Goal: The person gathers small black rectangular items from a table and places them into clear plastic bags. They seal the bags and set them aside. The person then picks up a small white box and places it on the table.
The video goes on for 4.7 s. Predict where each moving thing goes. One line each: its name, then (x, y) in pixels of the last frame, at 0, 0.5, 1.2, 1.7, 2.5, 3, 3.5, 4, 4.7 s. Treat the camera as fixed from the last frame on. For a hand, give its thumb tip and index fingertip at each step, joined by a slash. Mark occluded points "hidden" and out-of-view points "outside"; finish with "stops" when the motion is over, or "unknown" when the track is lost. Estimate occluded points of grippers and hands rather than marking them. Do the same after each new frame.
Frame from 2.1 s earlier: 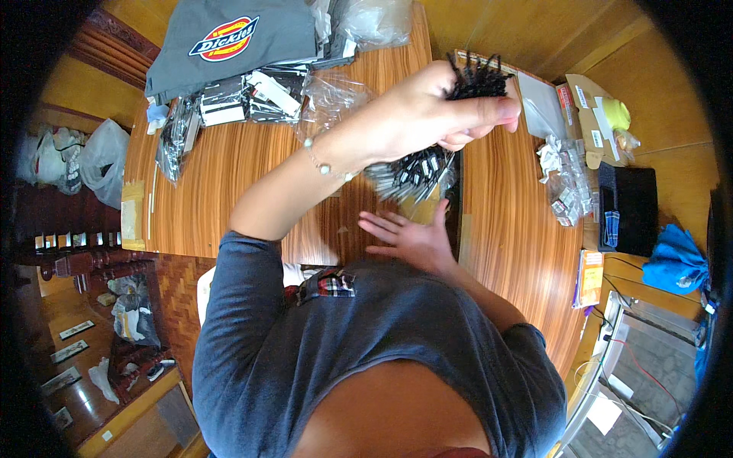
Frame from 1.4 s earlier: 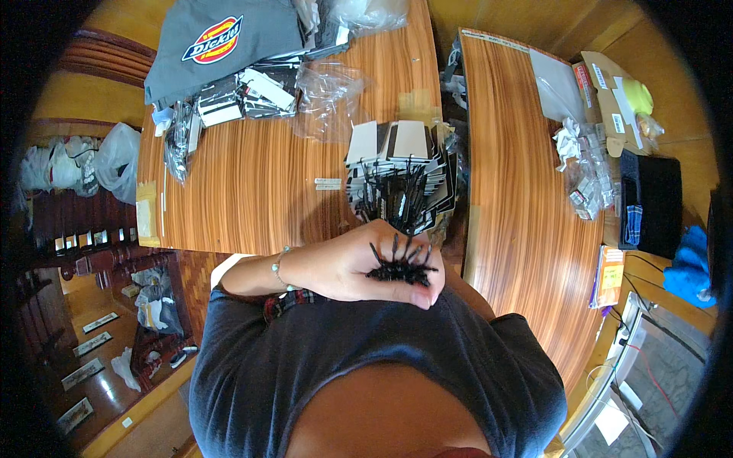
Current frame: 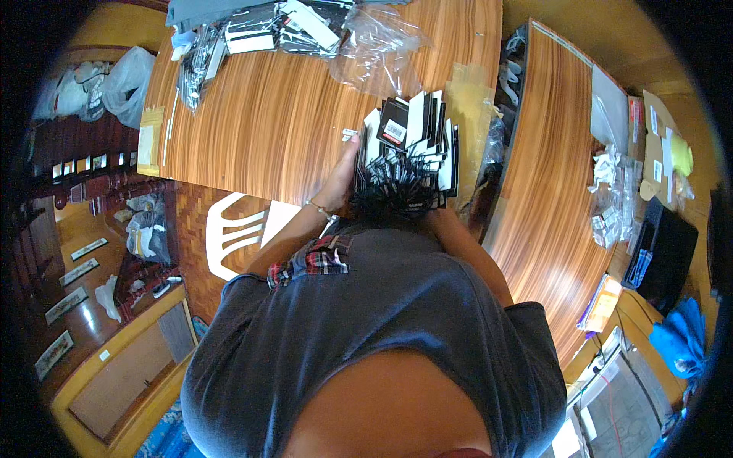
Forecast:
bundle of black-and-white hang tags with strings: (407, 155) (393, 152) (381, 154) (395, 155) (353, 162) (384, 147) (406, 128) (405, 125) (391, 149)
left hand: (358, 137)/(383, 141) (355, 138)/(378, 139) (332, 142)/(374, 139) (351, 147)/(388, 149) unknown
right hand: (421, 145)/(398, 143) (422, 147)/(407, 146) (399, 166)/(418, 144) (433, 167)/(427, 161) (411, 152)/(395, 150) (424, 145)/(397, 146) (447, 132)/(422, 126) (451, 137)/(454, 128) (387, 140)/(389, 121)

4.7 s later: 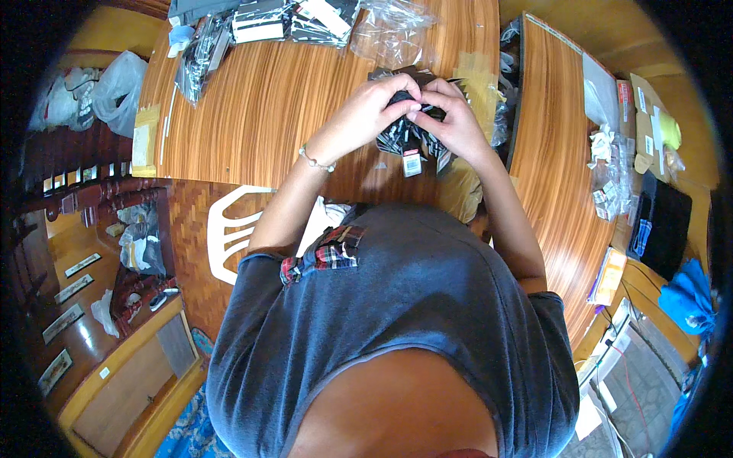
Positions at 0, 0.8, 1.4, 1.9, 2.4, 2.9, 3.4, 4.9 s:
bundle of black-and-white hang tags with strings: (417, 124) (407, 107) (456, 72) (445, 79) (450, 82) (438, 98) (418, 159) (471, 85)
left hand: (417, 107)/(414, 98) outside (402, 66)/(388, 27) (385, 35)/(378, 27) (414, 62)/(406, 24) (413, 60)/(440, 39) (425, 78)/(463, 98) (415, 78)/(409, 57)
right hand: (412, 117)/(413, 99) (437, 92)/(442, 72) (504, 39)/(490, 21) (503, 39)/(490, 21) (516, 44)/(502, 22) (470, 62)/(466, 53) (475, 81)/(465, 57) (605, 7)/(585, 30)

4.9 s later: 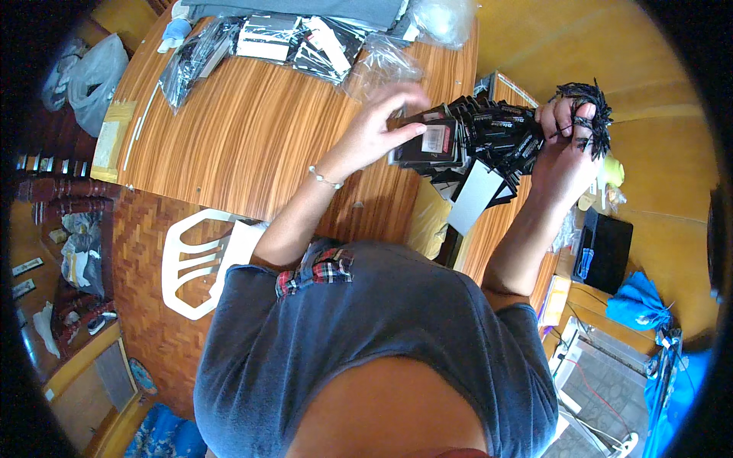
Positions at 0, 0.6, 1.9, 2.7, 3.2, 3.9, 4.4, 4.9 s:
bundle of black-and-white hang tags with strings: (479, 147) (480, 135) (467, 169) (430, 205) (408, 203) (415, 199) (409, 195) (391, 185)
left hand: (422, 131)/(421, 111) (469, 178)/(472, 134) (433, 187)/(440, 118) (401, 244)/(422, 155) (383, 236)/(405, 174) (383, 176)/(404, 180) (384, 176)/(401, 176) (383, 182)/(385, 182)
right hand: (593, 106)/(573, 119) (581, 105)/(563, 116) (576, 136)/(548, 147) (484, 175)/(464, 190) (463, 141)/(448, 158) (404, 117)/(402, 121) (441, 170)/(442, 157) (413, 153)/(407, 150)

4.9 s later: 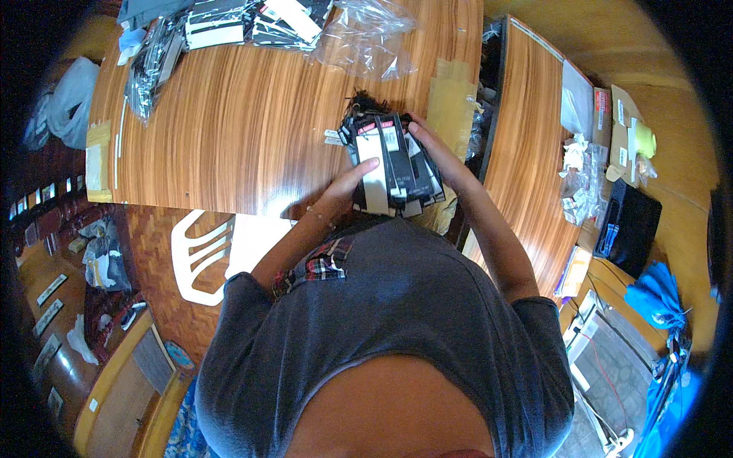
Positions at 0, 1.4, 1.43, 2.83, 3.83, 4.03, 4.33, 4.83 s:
bundle of black-and-white hang tags with strings: (389, 160) (356, 210) (356, 210) (379, 196) (380, 199) (376, 199) (385, 204) (360, 188)
clear plastic bag: (366, 38) (366, 38) (366, 38) (407, 34) (451, 143) (450, 141) (438, 139) (443, 161)
left hand: (377, 162)/(383, 155) (332, 259)/(324, 235) (326, 261)/(314, 232) (374, 216)/(388, 158) (376, 213)/(401, 171) (372, 212)/(394, 174) (370, 222)/(403, 175) (358, 200)/(370, 150)
right hand: (411, 124)/(407, 115) (332, 186)/(332, 185) (332, 185)/(332, 184) (420, 40)/(422, 32) (433, 178)/(438, 166) (433, 177)/(437, 163) (421, 179)/(422, 163) (406, 208)/(403, 188)

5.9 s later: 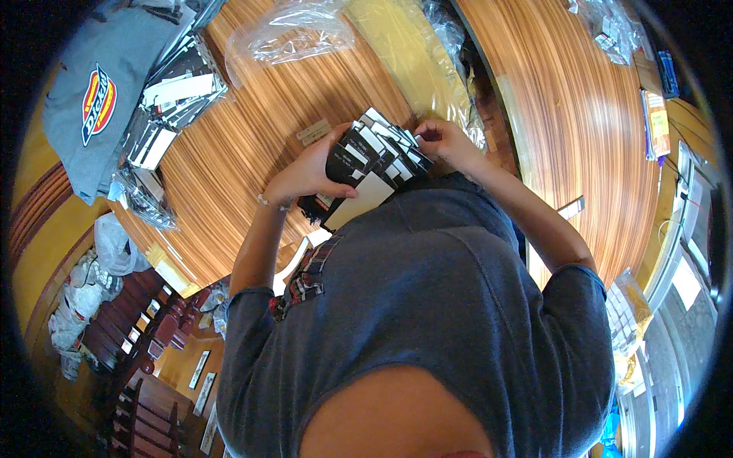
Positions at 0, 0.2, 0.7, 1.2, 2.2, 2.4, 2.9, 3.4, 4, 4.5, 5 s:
bundle of black-and-white hang tags with strings: (366, 168) (361, 159) (345, 166) (315, 117) (273, 24) (273, 20) (276, 16) (278, 18) (278, 16) (286, 14) (288, 6)
clear plastic bag: (292, 34) (292, 34) (292, 34) (292, 34) (292, 34) (292, 34) outside outside outside outside outside
left hand: (357, 195)/(352, 125) (353, 177)/(350, 120) (325, 172)/(322, 138) (285, 118)/(285, 103) (241, 21)/(238, 22) (230, 21)/(220, 25) (225, 3)/(218, 4) (229, 9)/(225, 7) (286, 47)/(231, 34) (302, 41)/(238, 27) (281, 35)/(247, 16)
right hand: (416, 143)/(412, 141) (420, 126)/(399, 136) (377, 175)/(366, 140) (313, 116)/(317, 85) (263, 9)/outside (260, 6)/outside (257, 7)/outside (260, 8)/outside (273, 2)/outside outside outside

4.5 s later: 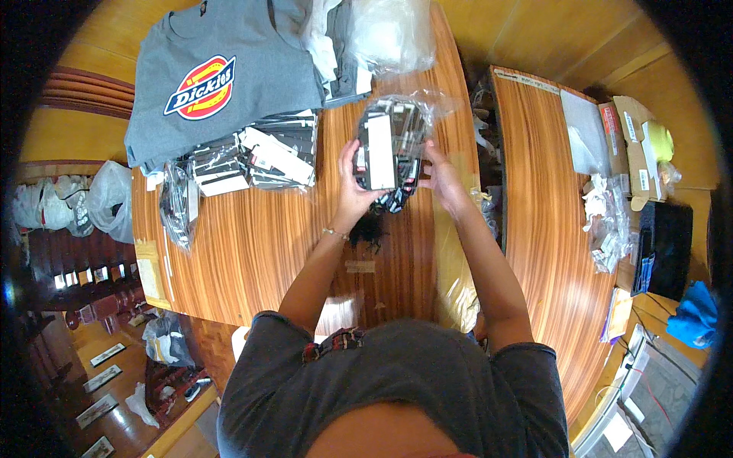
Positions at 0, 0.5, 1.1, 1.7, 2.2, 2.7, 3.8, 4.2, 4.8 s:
bundle of black-and-white hang tags with strings: (389, 151) (398, 151) (398, 162) (386, 150) (385, 158) (385, 155) (414, 185) (425, 184) (416, 195)
clear plastic bag: (399, 126) (406, 125) (406, 147) (392, 127) (388, 139) (387, 136) (413, 160) (427, 161) (420, 165)
left hand: (392, 189)/(357, 142) (383, 177)/(371, 142) (346, 190)/(346, 165) (343, 165)/(363, 154) (360, 191)/(341, 150) (372, 185)/(359, 160) (376, 74)/(377, 85) (410, 89)/(406, 96) (392, 102)/(396, 80)
right hand: (429, 142)/(419, 145) (429, 154)/(433, 146) (423, 214)/(435, 188) (404, 185)/(405, 161) (425, 180)/(434, 152) (421, 172)/(420, 158) (480, 114)/(483, 112) (433, 153)/(442, 134) (429, 159)/(437, 146)

